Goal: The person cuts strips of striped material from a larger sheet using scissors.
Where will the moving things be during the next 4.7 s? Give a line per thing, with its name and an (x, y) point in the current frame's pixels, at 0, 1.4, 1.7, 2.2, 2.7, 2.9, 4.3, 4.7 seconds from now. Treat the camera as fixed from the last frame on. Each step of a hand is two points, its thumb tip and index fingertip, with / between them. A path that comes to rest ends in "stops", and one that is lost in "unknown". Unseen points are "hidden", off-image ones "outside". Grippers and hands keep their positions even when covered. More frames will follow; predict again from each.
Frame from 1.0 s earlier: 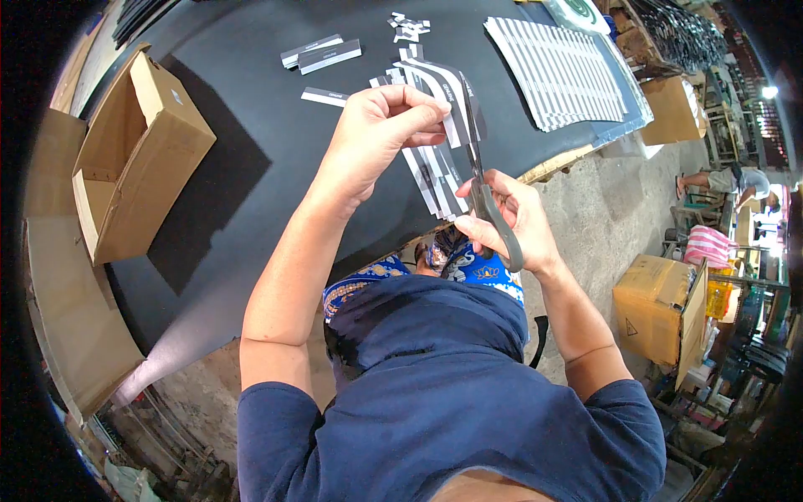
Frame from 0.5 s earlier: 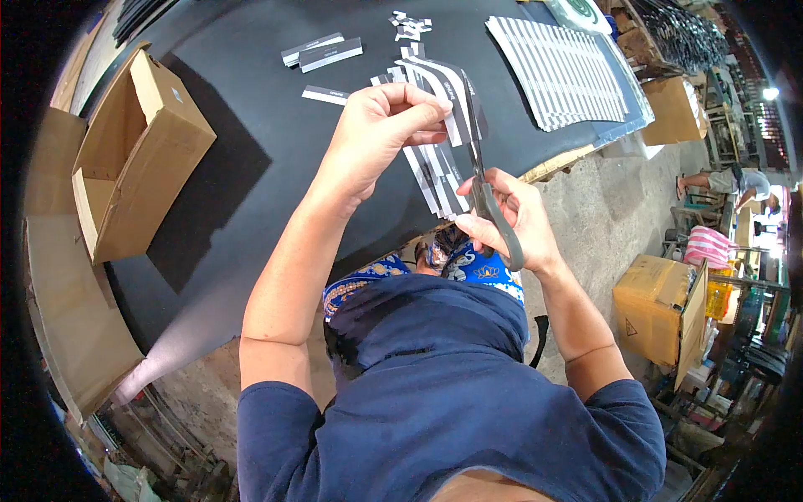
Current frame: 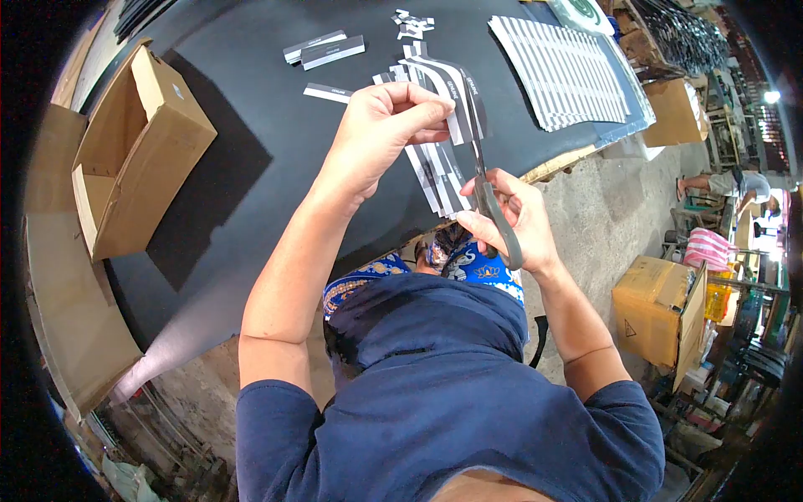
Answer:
narrow black-and-white striped sheet: (454, 84) (450, 80) (450, 79) (448, 76) (438, 81) (436, 78) (448, 82) (449, 81)
left hand: (445, 105)/(448, 109) (446, 105)/(445, 111) (446, 106)/(446, 112) (444, 105)/(443, 110) (412, 75)/(414, 84) (421, 80)/(421, 90) (434, 92)/(432, 101) (435, 92)/(432, 100)

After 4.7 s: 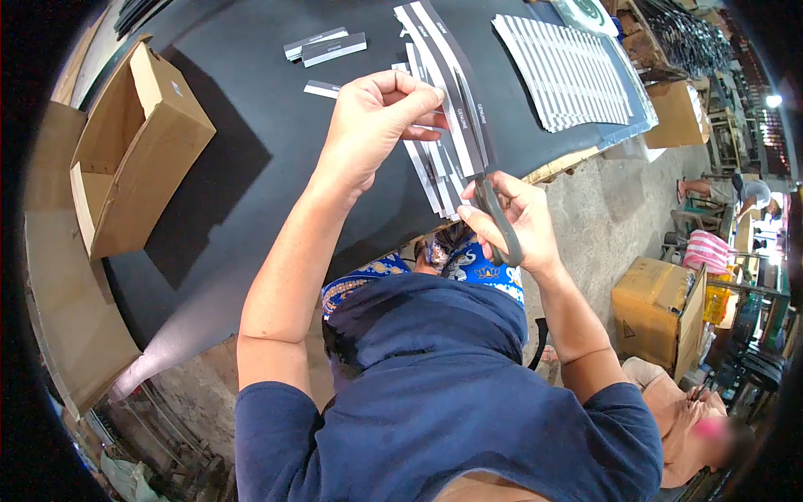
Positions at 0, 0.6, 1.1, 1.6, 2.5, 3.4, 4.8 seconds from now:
dark-handled scissors: (483, 177) (480, 177) (479, 177) (482, 181) (476, 174) (477, 177) (465, 186)
narrow black-and-white striped sheet: (452, 80) (450, 81) (449, 80) (446, 83) (442, 90) (444, 92) (389, 62)
left hand: (437, 91)/(434, 99) (436, 92)/(431, 102) (436, 92)/(431, 102) (431, 84)/(429, 94) (430, 88)/(428, 99) (433, 90)/(428, 101) (345, 39)/(349, 49)
right hand: (461, 213)/(469, 202) (461, 210)/(468, 202) (460, 211)/(467, 203) (462, 216)/(469, 206) (457, 207)/(459, 197) (457, 209)/(461, 198) (457, 230)/(463, 197)

